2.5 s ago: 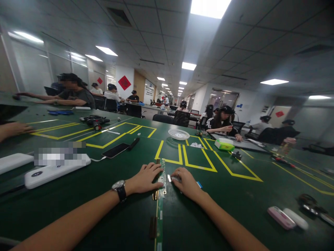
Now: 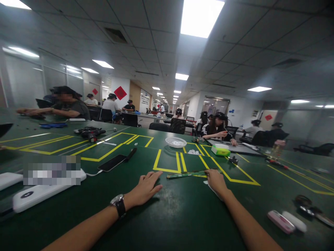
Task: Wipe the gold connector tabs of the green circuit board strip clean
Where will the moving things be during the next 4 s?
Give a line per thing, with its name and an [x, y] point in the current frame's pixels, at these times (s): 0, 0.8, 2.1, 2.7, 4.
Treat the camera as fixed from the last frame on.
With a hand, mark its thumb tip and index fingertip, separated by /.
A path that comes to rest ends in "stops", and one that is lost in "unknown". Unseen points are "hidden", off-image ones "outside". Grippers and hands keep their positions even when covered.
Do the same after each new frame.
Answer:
green circuit board strip: [189, 174] [180, 187] [156, 216] stops
white ribbon cable with blue tip: [211, 187] [220, 182] [180, 208] [180, 209] [178, 206]
left hand: [161, 185]/[164, 173] [162, 184]/[165, 174] [165, 203]/[167, 181] stops
right hand: [208, 175]/[203, 173] [199, 180]/[192, 177] [172, 195]/[168, 194] [171, 196]/[166, 197] [174, 195]/[168, 195]

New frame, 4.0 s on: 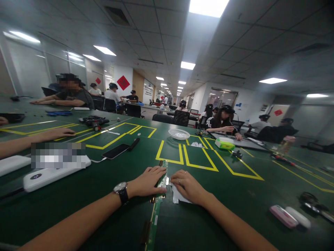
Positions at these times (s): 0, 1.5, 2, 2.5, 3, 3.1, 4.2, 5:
green circuit board strip: [157, 204] [189, 166] [210, 163] [208, 163] [161, 192] [162, 193] [162, 203] [160, 206]
white ribbon cable with blue tip: [180, 196] [211, 181] [220, 182] [221, 183] [226, 185] [226, 185] [178, 196] [181, 194]
left hand: [167, 192]/[169, 172] [162, 173]/[163, 158] [165, 180]/[168, 164] [165, 177]/[169, 164] [164, 186]/[171, 169] [164, 191]/[171, 173] stops
right hand: [176, 185]/[169, 185] [207, 168]/[201, 166] [222, 170]/[218, 166] [217, 167]/[212, 166] [175, 189]/[163, 185] [178, 187]/[166, 184] [174, 182]/[171, 181] [172, 184]/[169, 183]

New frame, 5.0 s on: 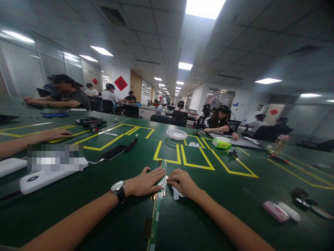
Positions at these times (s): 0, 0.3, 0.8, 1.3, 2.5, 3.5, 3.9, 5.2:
green circuit board strip: [158, 204] [158, 202] [159, 198] [168, 187] [202, 160] [186, 164] [158, 194] hidden
white ribbon cable with blue tip: [177, 192] [178, 193] [179, 194] [189, 181] [205, 172] [199, 172] [208, 177] [176, 193]
right hand: [169, 183]/[167, 182] [169, 183]/[168, 183] [171, 181]/[167, 181] [186, 171]/[179, 171] [210, 166]/[210, 165] [201, 165]/[200, 166] [170, 190]/[162, 185] [172, 183]/[165, 180]

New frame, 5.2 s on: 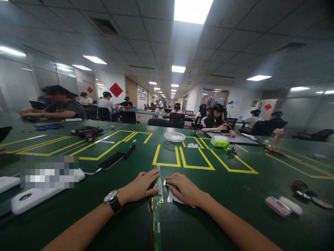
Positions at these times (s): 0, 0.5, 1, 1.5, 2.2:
white ribbon cable with blue tip: [176, 199] [174, 200] [174, 201] [173, 197] [170, 195]

